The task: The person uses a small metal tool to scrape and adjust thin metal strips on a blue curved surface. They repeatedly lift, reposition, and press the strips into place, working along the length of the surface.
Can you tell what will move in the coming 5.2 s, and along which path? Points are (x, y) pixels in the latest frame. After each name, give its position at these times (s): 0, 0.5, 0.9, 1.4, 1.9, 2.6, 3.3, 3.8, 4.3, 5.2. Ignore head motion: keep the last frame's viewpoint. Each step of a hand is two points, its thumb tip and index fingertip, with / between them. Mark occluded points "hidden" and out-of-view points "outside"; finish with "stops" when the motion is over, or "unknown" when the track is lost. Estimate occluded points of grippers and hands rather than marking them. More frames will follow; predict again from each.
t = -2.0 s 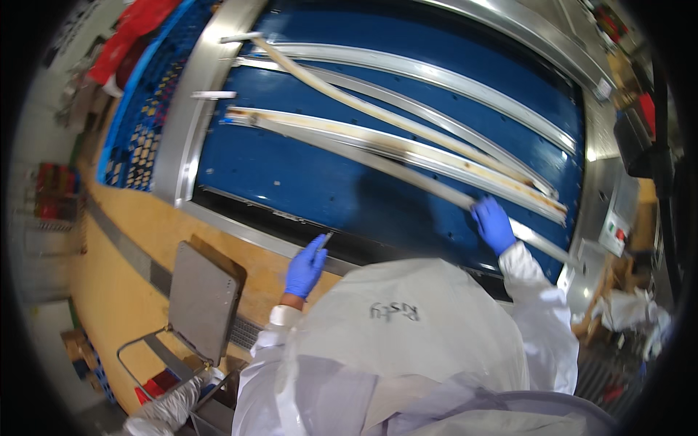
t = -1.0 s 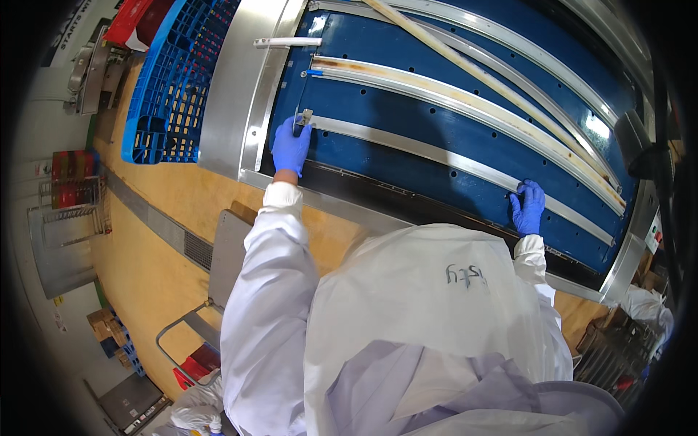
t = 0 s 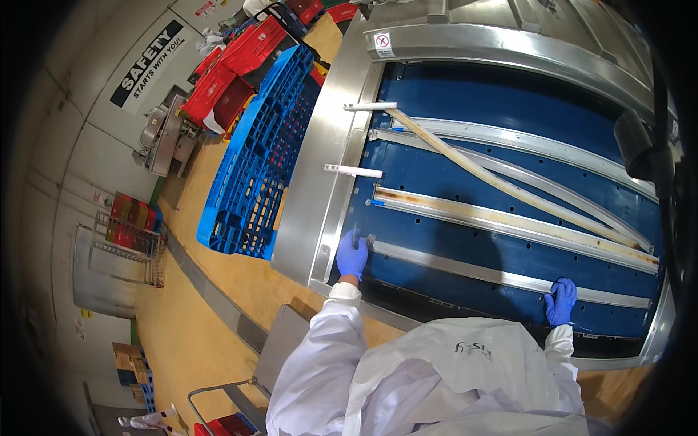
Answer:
small metal tool: (356, 235) (362, 238) (365, 233) (364, 234) (366, 230) (352, 218) (355, 220) (359, 219) (359, 230) (359, 224)
left hand: (363, 235)/(358, 229) (374, 241)/(364, 238) (376, 241)/(366, 241) (375, 243)/(368, 240) (373, 238)/(366, 235) (364, 223)/(361, 228) (363, 227)/(360, 230) (361, 227)/(362, 221) (355, 240)/(361, 224) (362, 240)/(359, 230)

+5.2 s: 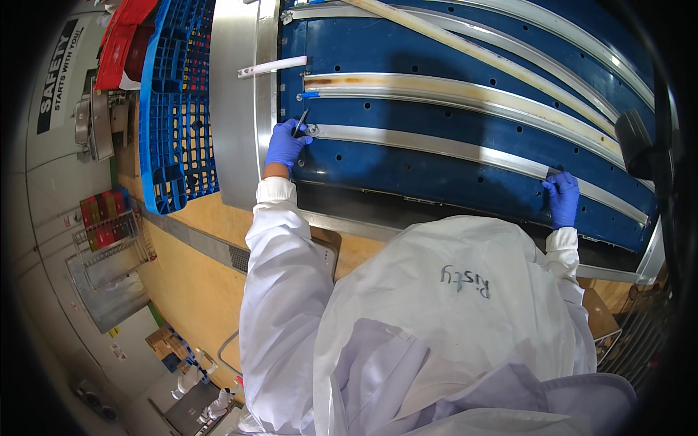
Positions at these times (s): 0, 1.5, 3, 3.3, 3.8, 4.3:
thin silver metal strip: (485, 155) (480, 138) (489, 142) stops
small metal tool: (300, 123) (285, 118) (300, 119) (303, 113) stops
left hand: (309, 141)/(302, 130) (291, 133)/(295, 118) (305, 116)/(301, 118) (304, 118)/(301, 117) (314, 118)/(306, 114) (304, 120)/(300, 116)
right hand: (545, 183)/(551, 181) (538, 165)/(545, 163) stops

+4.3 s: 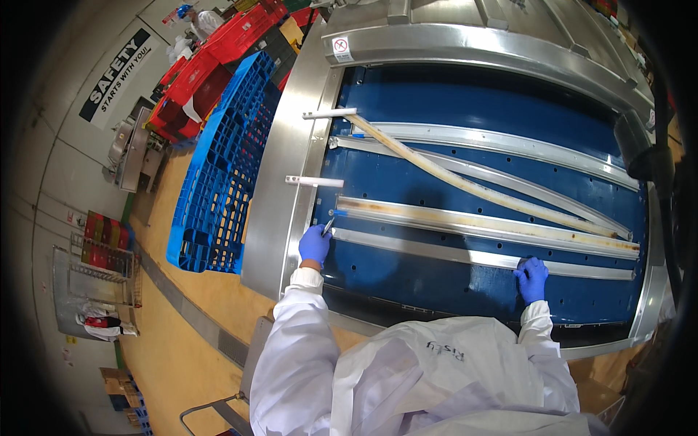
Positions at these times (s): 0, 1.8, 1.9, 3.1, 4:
thin silver metal strip: (480, 258) (488, 262) (489, 262) (477, 255) (538, 261)
small metal tool: (328, 226) (310, 231) (311, 231) (329, 227) (499, 271)
left hand: (328, 233)/(326, 228) (322, 232)/(319, 225) (322, 231)/(318, 226) (330, 228)/(331, 223) (503, 272)/(506, 260)
right hand: (515, 274)/(521, 271) (506, 273)/(513, 272) (506, 273)/(514, 272) (520, 268)/(526, 264) (620, 293)/(622, 293)

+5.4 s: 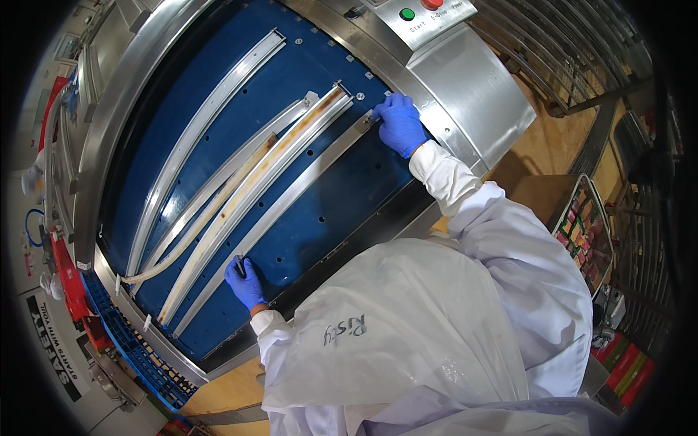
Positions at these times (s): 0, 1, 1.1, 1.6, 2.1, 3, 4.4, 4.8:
thin silver metal strip: (256, 234) (255, 233) (255, 236) (259, 235) (259, 233) (270, 227) (267, 226) (264, 230)
small metal tool: (240, 267) (306, 188) (307, 189) (309, 188) (309, 182) stops
left hand: (246, 260)/(238, 259) (304, 194)/(300, 184) (305, 196)/(301, 185) (308, 193)/(305, 184) (306, 189)/(303, 179) (312, 186)/(306, 181) stops
right hand: (386, 122)/(367, 104) (380, 118)/(379, 106) (379, 116)/(379, 107) (383, 119)/(379, 103) (383, 122)/(376, 107) (376, 106)/(373, 100) (367, 119)/(367, 110) (356, 118)/(361, 106)

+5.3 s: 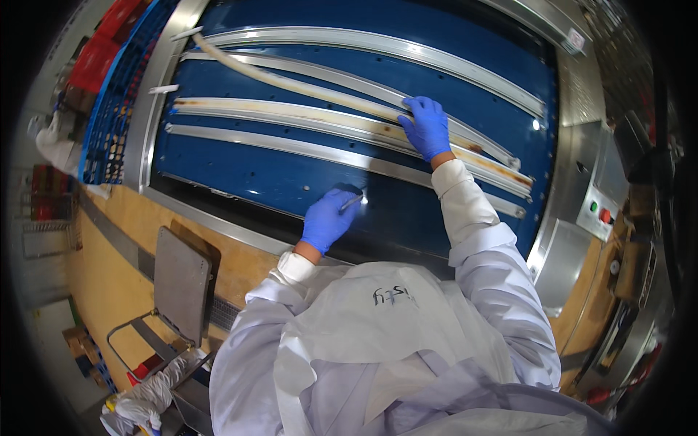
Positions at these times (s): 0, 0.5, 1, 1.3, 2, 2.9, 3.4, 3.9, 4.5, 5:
thin silver metal strip: (365, 86) (365, 86) (365, 86) (365, 86) (345, 64) (304, 39) outside (310, 69) (354, 97) (328, 96)
stained yellowish flexible strip: (338, 97) (332, 94) (363, 73) (377, 56) (331, 15) stops
small metal tool: (351, 203) (263, 152) (264, 69) (273, 71) (279, 113) (269, 162) (206, 124) (166, 100) (176, 78) (182, 67)
left hand: (358, 204)/(355, 197) (271, 149)/(269, 145) (272, 73)/(266, 57) (271, 70)/(268, 56) (286, 107)/(282, 98) (283, 161)/(281, 147) (254, 133)/(239, 104) (179, 110)/(167, 96) (262, 82)/(260, 67) (191, 67)/(190, 66)
right hand: (400, 119)/(405, 106) (384, 97)/(395, 95) (496, 73)/(503, 67) (528, 64)/(536, 43) (364, 61)/(380, 61) (399, 122)/(403, 125) unknown

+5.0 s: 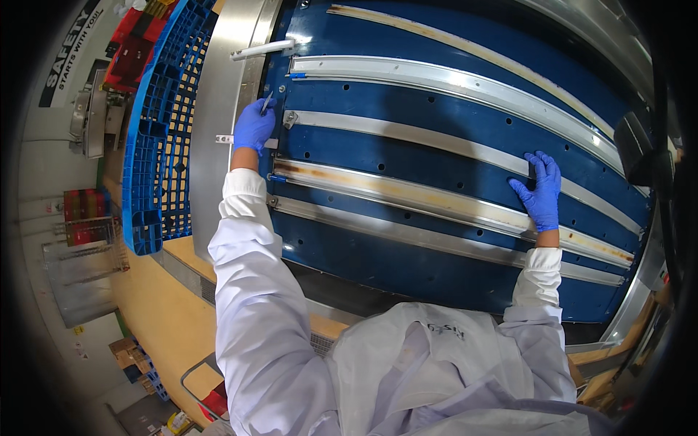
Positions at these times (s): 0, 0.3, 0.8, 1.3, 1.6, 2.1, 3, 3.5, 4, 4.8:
thin silver metal strip: (469, 147) (473, 150) (475, 151) (477, 150) (477, 151) (490, 158) (492, 156) (477, 150) (471, 148) (470, 150)
small metal tool: (267, 102) (274, 99) (268, 103) (279, 109) (278, 109) (273, 113) (283, 103) (283, 100) (281, 98) (279, 106)
left hand: (285, 104)/(278, 99) (272, 110)/(267, 105) (274, 111)/(273, 94) (290, 128)/(281, 112) (285, 123)/(281, 110) (285, 123)/(281, 112) (288, 117)/(283, 115) (290, 112)/(288, 114) (286, 104)/(285, 108) (284, 111)/(284, 107)
right hand: (514, 182)/(531, 156) (517, 179)/(531, 155) (517, 175)/(531, 154) (517, 174)/(531, 155) (512, 176)/(520, 159) (502, 175)/(507, 166) (504, 174)/(508, 164) (511, 175)/(516, 169) (508, 175)/(512, 167) (501, 173)/(505, 165)

